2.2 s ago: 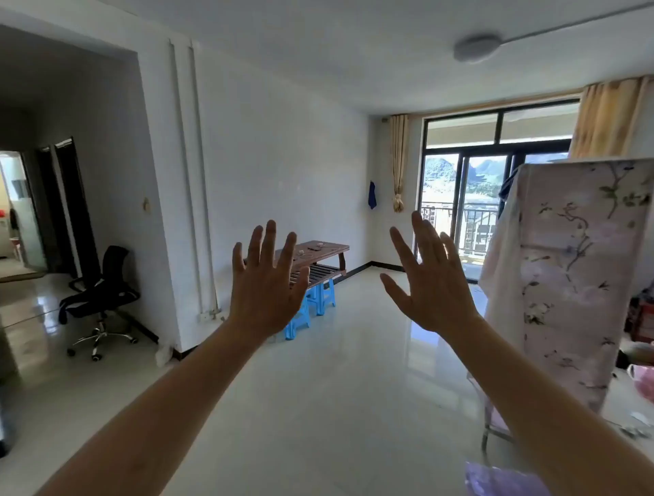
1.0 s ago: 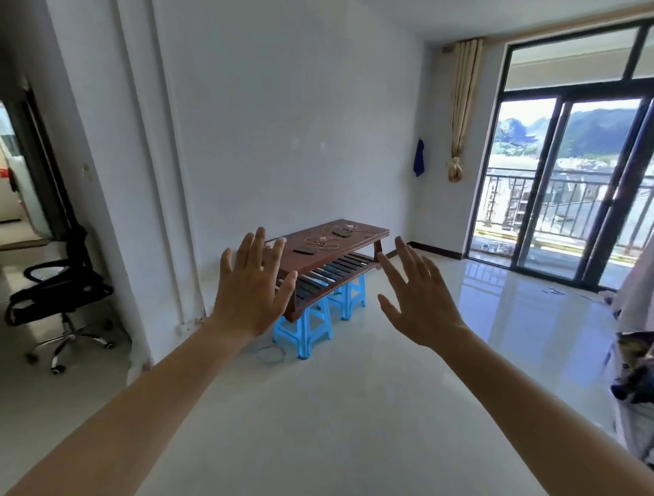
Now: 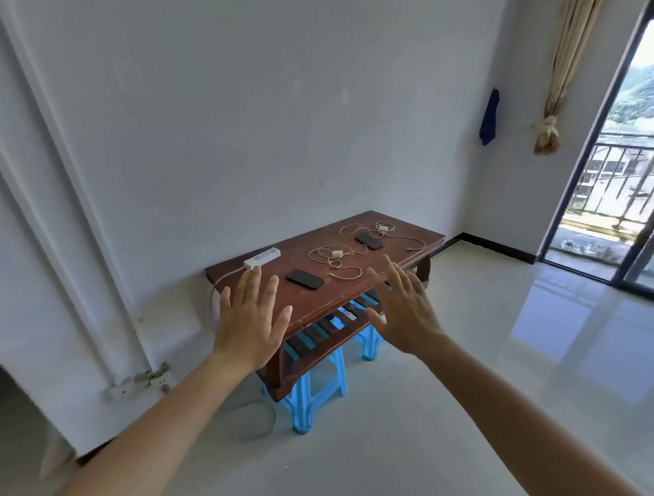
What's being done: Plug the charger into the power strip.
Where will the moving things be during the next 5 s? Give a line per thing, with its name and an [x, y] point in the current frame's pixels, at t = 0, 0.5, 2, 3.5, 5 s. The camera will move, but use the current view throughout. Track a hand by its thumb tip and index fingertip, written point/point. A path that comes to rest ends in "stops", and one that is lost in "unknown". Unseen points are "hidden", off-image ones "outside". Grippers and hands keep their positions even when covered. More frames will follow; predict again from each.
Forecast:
small white charger plug: [337, 255] [337, 255] [328, 248] [258, 251] [254, 255]
white charging cable: [340, 265] [340, 265] [332, 270] [320, 249] [304, 243]
left hand: [288, 305]/[272, 276] [312, 269]/[302, 259] [285, 280]/[280, 277] [258, 270]/[247, 263] [251, 269]/[243, 263]
right hand: [365, 312]/[371, 272] [363, 267]/[370, 246] [329, 252]/[329, 240] [255, 245]/[258, 250] [258, 253]/[249, 251]

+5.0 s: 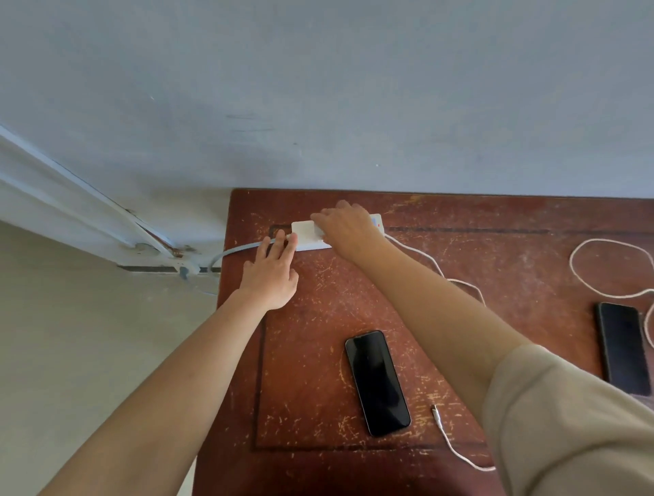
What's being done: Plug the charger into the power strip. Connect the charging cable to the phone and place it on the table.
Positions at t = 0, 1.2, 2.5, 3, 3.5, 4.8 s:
black smartphone: [377, 382] [377, 382] [361, 331] [361, 327] [361, 323] [373, 341]
white charging cable: [450, 281] [488, 381] [518, 383] [540, 452] [565, 482] [557, 488]
left hand: [294, 267]/[292, 234] [329, 386]/[319, 359] [322, 310]/[383, 296] unknown
right hand: [332, 235]/[318, 214] [372, 436]/[400, 408] [504, 374]/[491, 372] [530, 468]/[485, 440] outside/[478, 486] outside

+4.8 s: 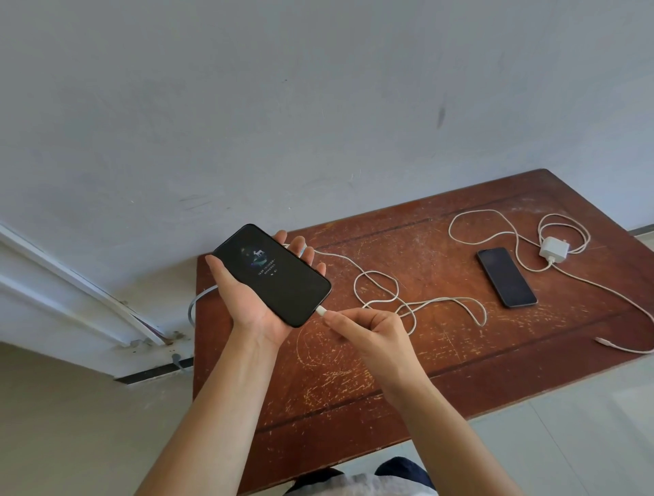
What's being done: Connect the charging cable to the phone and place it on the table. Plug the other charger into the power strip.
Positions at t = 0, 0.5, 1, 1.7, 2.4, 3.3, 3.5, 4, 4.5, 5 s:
black smartphone: [271, 275] [275, 281] [281, 282] [282, 284] [293, 283] [284, 334] [282, 333] [280, 330] stops
white charging cable: [373, 304] [376, 303] [389, 305] [389, 305] [388, 309] stops
left hand: [220, 255]/[286, 236] [224, 257]/[287, 243] [225, 258]/[294, 244] [230, 256]/[295, 245] [263, 277]/[291, 257] [268, 340]/[272, 334] [266, 337]/[271, 332] [260, 329]/[269, 333] [272, 334]/[267, 320] [417, 323]/[400, 290]
right hand: [326, 308]/[321, 323] [331, 303]/[321, 314] [334, 296]/[322, 311] [339, 298]/[326, 312] [341, 304]/[330, 315] [309, 362]/[308, 353] [310, 372]/[304, 350] [310, 367]/[304, 347] [320, 348]/[329, 325] [494, 355]/[504, 323]

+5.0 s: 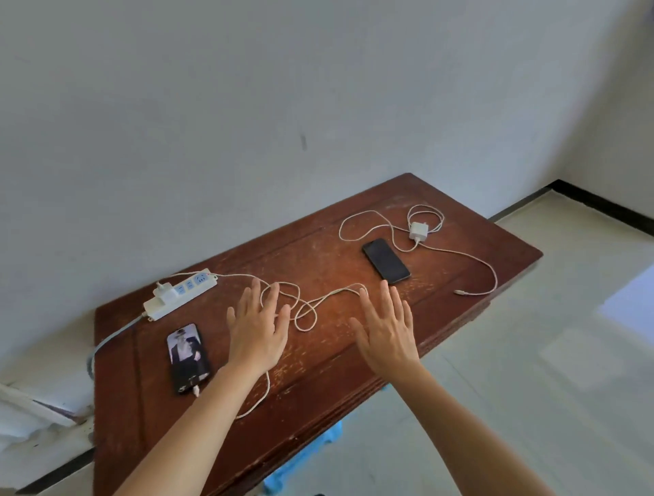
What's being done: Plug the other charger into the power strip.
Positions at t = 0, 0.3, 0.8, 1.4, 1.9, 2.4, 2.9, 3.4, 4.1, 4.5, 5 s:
large white charger plug: [418, 231] [418, 231] [418, 231] [418, 231] [418, 222] [350, 217] [240, 251] [208, 263] [200, 273] stops
white charging cable: [414, 243] [414, 243] [414, 243] [414, 243] [404, 235] [409, 218] [384, 218] [366, 219] [380, 224] [390, 228] [408, 234]
left hand: [285, 303]/[275, 282] [378, 299]/[365, 277] [381, 241]/[368, 229] [374, 268]/[360, 259] [372, 265]/[359, 259] [310, 269]/[298, 260] [212, 302]/[195, 291] [209, 305]/[200, 283] [202, 314]/[192, 293] [199, 312]/[193, 292] [206, 297]/[196, 284]
right hand: [354, 315]/[362, 289] [437, 309]/[450, 285] [432, 249]/[443, 234] [409, 235]/[433, 230] [415, 222]/[427, 228] [348, 228]/[353, 211] [244, 260]/[242, 242] [216, 262]/[205, 253] [197, 277]/[192, 268] [198, 282]/[193, 271] [233, 261]/[228, 231]

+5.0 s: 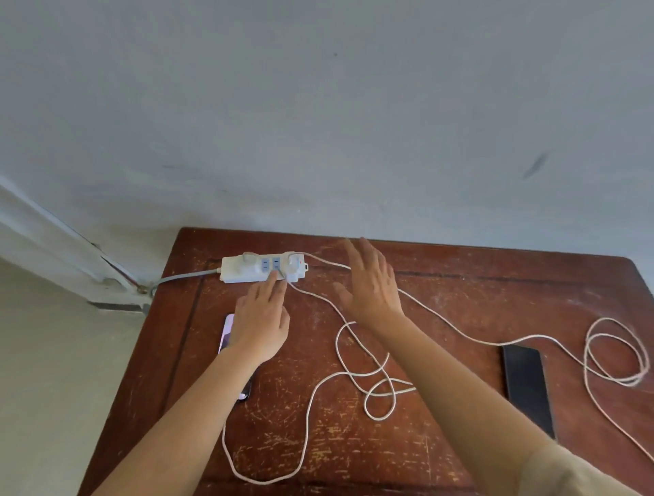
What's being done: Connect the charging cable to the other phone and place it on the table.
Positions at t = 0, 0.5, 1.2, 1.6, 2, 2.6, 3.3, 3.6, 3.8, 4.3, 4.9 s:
black smartphone with light rim: [527, 389] [527, 389] [528, 388] [567, 425] [607, 432] [565, 398] [529, 345] [542, 346] [551, 348] [564, 351] [602, 365]
white charging cable: [572, 355] [572, 355] [572, 355] [572, 355] [572, 355] [583, 397] [614, 383] [624, 389] [627, 390] [641, 398] [637, 393]
left hand: [285, 309]/[282, 281] [440, 393]/[438, 357] [462, 408]/[469, 382] [543, 393]/[493, 369] [645, 444]/[612, 420] [610, 368]/[572, 377] [513, 315]/[555, 316] [524, 314]/[576, 320] [524, 311]/[594, 326] [539, 303]/[608, 330] [568, 299]/[623, 335]
right hand: [336, 284]/[351, 241] [506, 419]/[562, 405] [517, 416]/[550, 405] [567, 463]/[576, 438] [609, 485]/[606, 443] outside outside/[646, 442] outside/[649, 441] outside/[653, 449] outside outside/[642, 441]

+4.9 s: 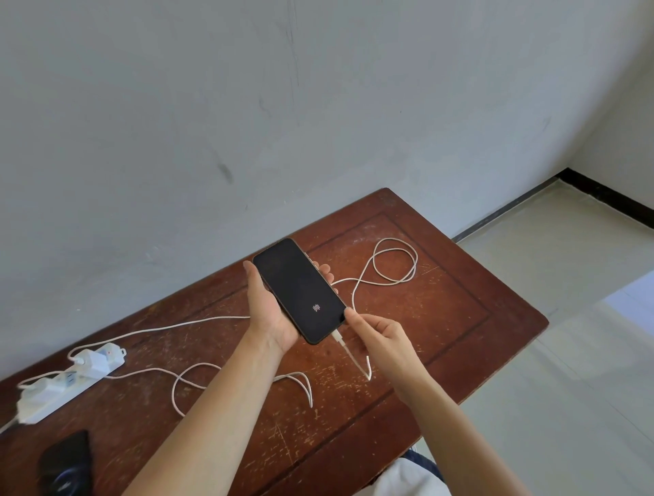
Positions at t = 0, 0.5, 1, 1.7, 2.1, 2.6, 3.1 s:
black smartphone with light rim: [300, 290] [312, 295] [316, 298] [326, 293] [328, 312] [339, 335] [343, 338]
white charging cable: [356, 289] [356, 289] [360, 291] [362, 290] [359, 294] [373, 295] [378, 294]
left hand: [253, 260]/[311, 260] [265, 260]/[313, 263] [269, 267]/[312, 264] [296, 285]/[314, 276] [306, 304]/[320, 298] [323, 330]/[326, 327] [327, 332]/[324, 336]
right hand: [348, 306]/[334, 327] [357, 315]/[345, 314] [363, 317]/[350, 315] [371, 314]/[359, 314] [368, 355]/[386, 348] [412, 354]/[411, 357] [424, 347]/[422, 350]

